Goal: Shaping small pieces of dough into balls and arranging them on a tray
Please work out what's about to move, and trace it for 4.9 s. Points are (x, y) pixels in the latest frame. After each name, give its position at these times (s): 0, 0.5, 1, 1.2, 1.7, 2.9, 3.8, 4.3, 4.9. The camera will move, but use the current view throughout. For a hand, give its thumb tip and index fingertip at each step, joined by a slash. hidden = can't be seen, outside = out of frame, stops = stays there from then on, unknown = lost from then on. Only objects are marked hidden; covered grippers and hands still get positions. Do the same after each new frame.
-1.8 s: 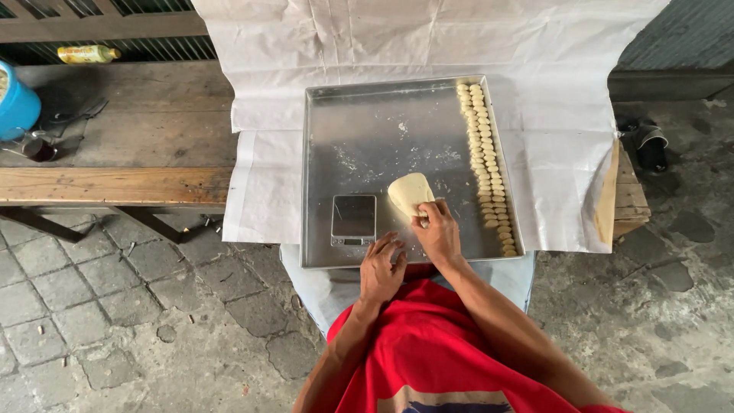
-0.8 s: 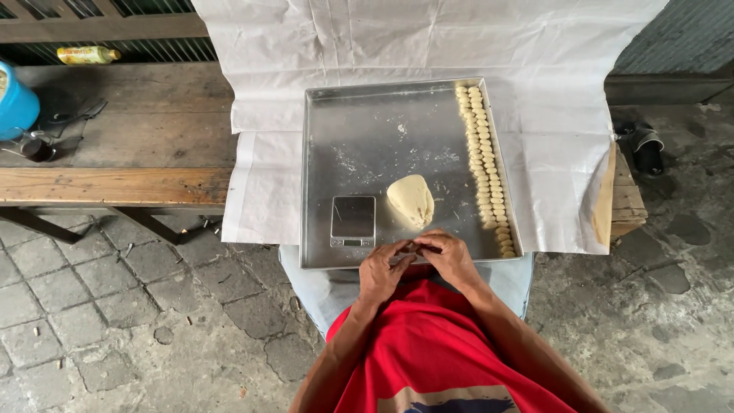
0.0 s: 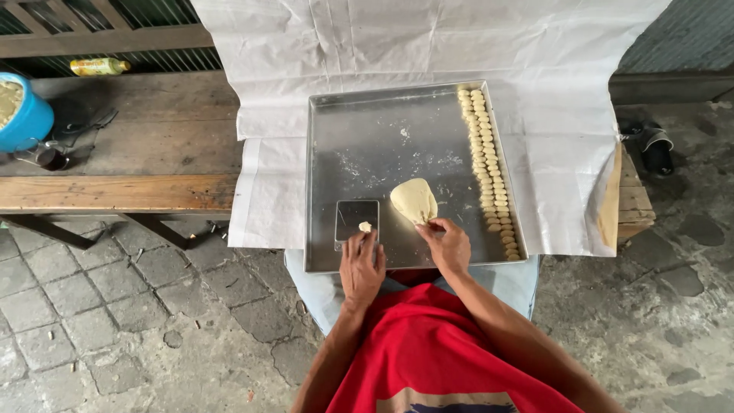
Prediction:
small dough piece: (365, 227) (365, 227) (365, 227) (365, 227) (366, 226) (412, 246) (416, 249) (415, 244) (421, 246)
left hand: (377, 246)/(373, 232) (381, 248)/(380, 240) (401, 260)/(398, 255) (402, 260)/(395, 257) (370, 236)/(367, 235) (413, 244)/(412, 246) (417, 252)/(412, 242) (414, 246)/(414, 254) (411, 249)/(429, 237)
right hand: (416, 226)/(428, 225) (414, 237)/(417, 235) (409, 251)/(403, 248) (406, 256)/(402, 252) (407, 252)/(405, 246) (412, 252)/(411, 237) (414, 244)/(417, 246) (418, 249)/(417, 241) (416, 266)/(417, 259)

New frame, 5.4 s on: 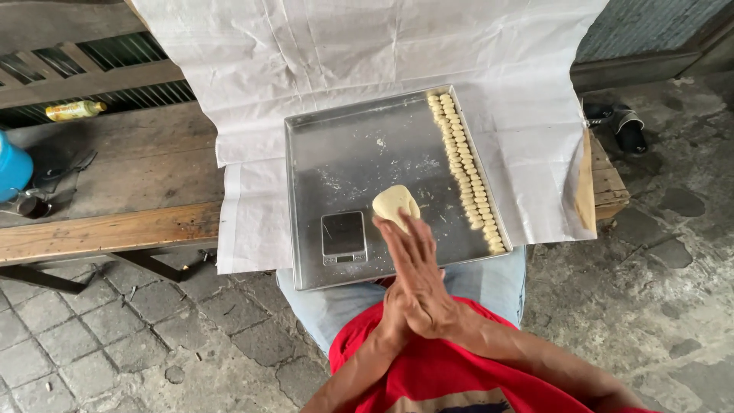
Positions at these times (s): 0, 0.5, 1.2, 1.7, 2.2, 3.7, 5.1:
left hand: (417, 278)/(421, 249) (397, 282)/(399, 231) (365, 268)/(390, 224) (382, 330)/(375, 257) (363, 278)/(387, 220) (395, 251)/(398, 242) (395, 260)/(397, 255)
right hand: (399, 289)/(387, 222) (394, 303)/(381, 228) (397, 286)/(392, 220) (405, 310)/(398, 227) (416, 295)/(408, 220) (473, 230)/(475, 221) (474, 229)/(476, 227)

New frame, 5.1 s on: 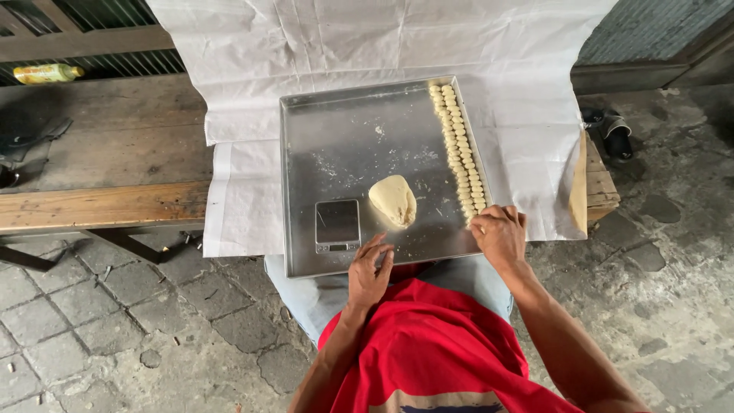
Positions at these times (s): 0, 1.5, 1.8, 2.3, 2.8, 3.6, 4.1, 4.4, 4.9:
small dough piece: hidden hidden (413, 226) (379, 224) (346, 222) (403, 238) (411, 231) (411, 230) (402, 236)
left hand: (391, 251)/(392, 246) (393, 256)/(393, 252) (393, 256)/(394, 252) (393, 254)/(393, 246) (343, 228)/(338, 221) (399, 240)/(401, 233) (404, 206)/(403, 203) (399, 219)/(404, 211) (405, 234)/(405, 234)
right hand: (469, 225)/(472, 223) (415, 230)/(408, 222) (418, 235)/(411, 227) (402, 254)/(398, 244) (399, 245)/(400, 242) (401, 244)/(406, 235) (409, 237)/(411, 232) (406, 235)/(411, 232) (404, 245)/(404, 229)

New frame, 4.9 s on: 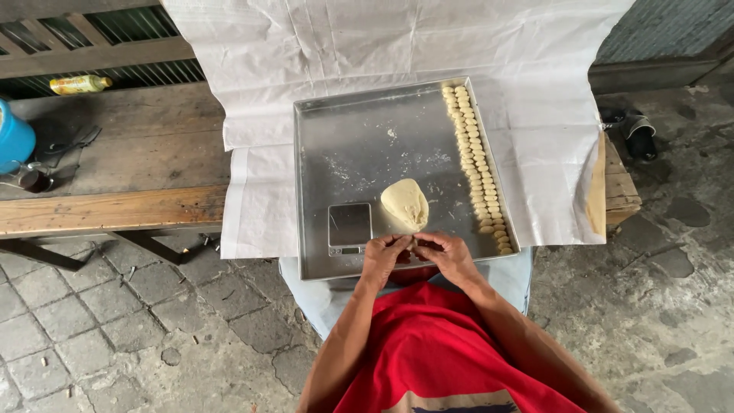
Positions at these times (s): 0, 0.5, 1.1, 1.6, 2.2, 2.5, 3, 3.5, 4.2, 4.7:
left hand: (416, 237)/(416, 237) (419, 248)/(416, 236) (415, 244)/(411, 238) (413, 241)/(411, 238) (416, 244)/(414, 238) (418, 249)/(414, 240) (417, 245)/(414, 237) (414, 236)/(425, 248) (417, 257)/(435, 237) (376, 248)/(423, 211)
right hand: (415, 247)/(415, 232) (415, 242)/(416, 238) (413, 247)/(416, 237) (415, 249)/(416, 235) (414, 244)/(416, 238) (419, 242)/(419, 243) (415, 245)/(417, 240) (415, 259)/(419, 248) (421, 304)/(401, 224) (414, 285)/(405, 215)

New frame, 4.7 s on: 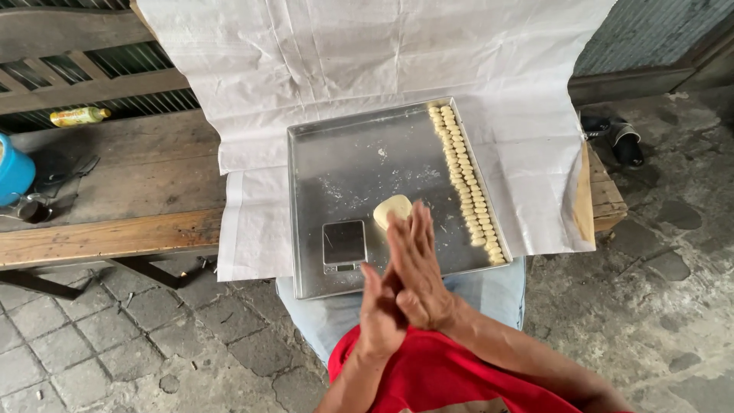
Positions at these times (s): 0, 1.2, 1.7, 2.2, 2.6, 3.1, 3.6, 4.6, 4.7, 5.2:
left hand: (363, 265)/(409, 227) (379, 274)/(395, 226) (377, 239)/(405, 213) (358, 243)/(396, 219) (396, 261)/(395, 251) (397, 268)/(399, 262) (396, 269)/(399, 264) stops
right hand: (399, 300)/(388, 233) (405, 297)/(397, 224) (429, 232)/(407, 190) (396, 282)/(391, 267) (478, 247)/(477, 238) (483, 252)/(480, 242) (485, 252)/(485, 245) (398, 237)/(410, 229) (400, 236)/(409, 229) (413, 239)/(409, 232)

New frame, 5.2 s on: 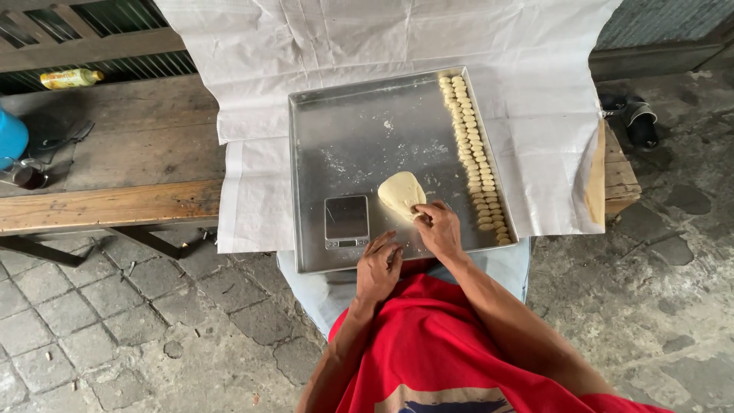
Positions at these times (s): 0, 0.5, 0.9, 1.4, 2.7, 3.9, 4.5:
small dough piece: (416, 212) (399, 221) (385, 228) (356, 221) (364, 222) (406, 234) (414, 245)
left hand: (400, 251)/(402, 247) (406, 252)/(405, 241) (384, 234)/(383, 231) (364, 242)/(367, 231) (366, 227)/(362, 220) (405, 239)/(405, 233) (411, 240)/(415, 247)
right hand: (419, 217)/(415, 210) (413, 244)/(408, 233) (412, 235)/(414, 225) (406, 215)/(416, 214) (401, 243)/(400, 236) (407, 245)/(405, 235) (412, 249)/(413, 238)

